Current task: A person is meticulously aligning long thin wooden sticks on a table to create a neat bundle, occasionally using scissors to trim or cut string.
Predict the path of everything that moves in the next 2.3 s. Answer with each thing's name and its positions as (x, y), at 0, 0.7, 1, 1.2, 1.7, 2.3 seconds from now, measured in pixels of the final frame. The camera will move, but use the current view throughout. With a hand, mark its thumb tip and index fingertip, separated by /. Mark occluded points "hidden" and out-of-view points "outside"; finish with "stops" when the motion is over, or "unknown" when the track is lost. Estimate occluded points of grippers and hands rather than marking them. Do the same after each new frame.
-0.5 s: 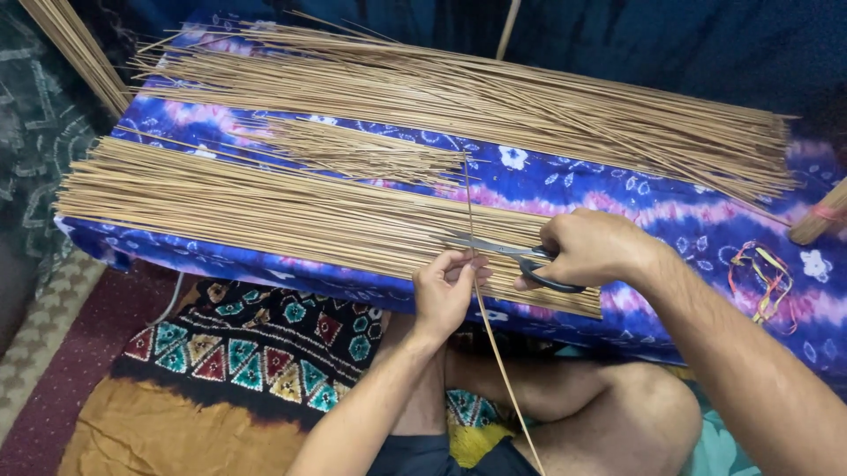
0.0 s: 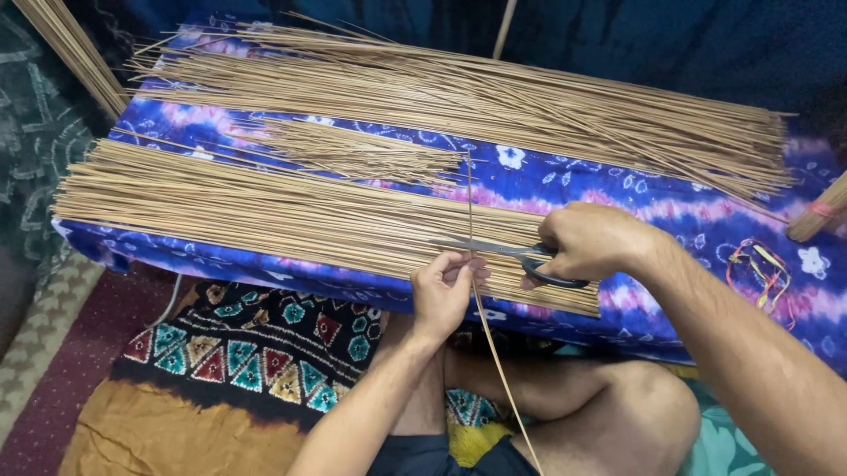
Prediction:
black-handled scissors: (519, 253) (558, 189) (561, 186) (564, 185) (570, 194) (570, 194)
long thin wooden stick: (496, 354) (499, 360) (499, 346) (503, 346) (534, 335) (524, 262)
left hand: (471, 266)/(475, 258) (472, 259)/(472, 252) (470, 257)/(470, 249) (468, 256)/(468, 248) (452, 192)/(446, 188) (370, 178)/(304, 172)
right hand: (529, 286)/(566, 273) (576, 213)/(596, 207) (592, 209)/(595, 194) (600, 206)/(597, 192) (499, 262)/(484, 265) (533, 270)/(531, 283)

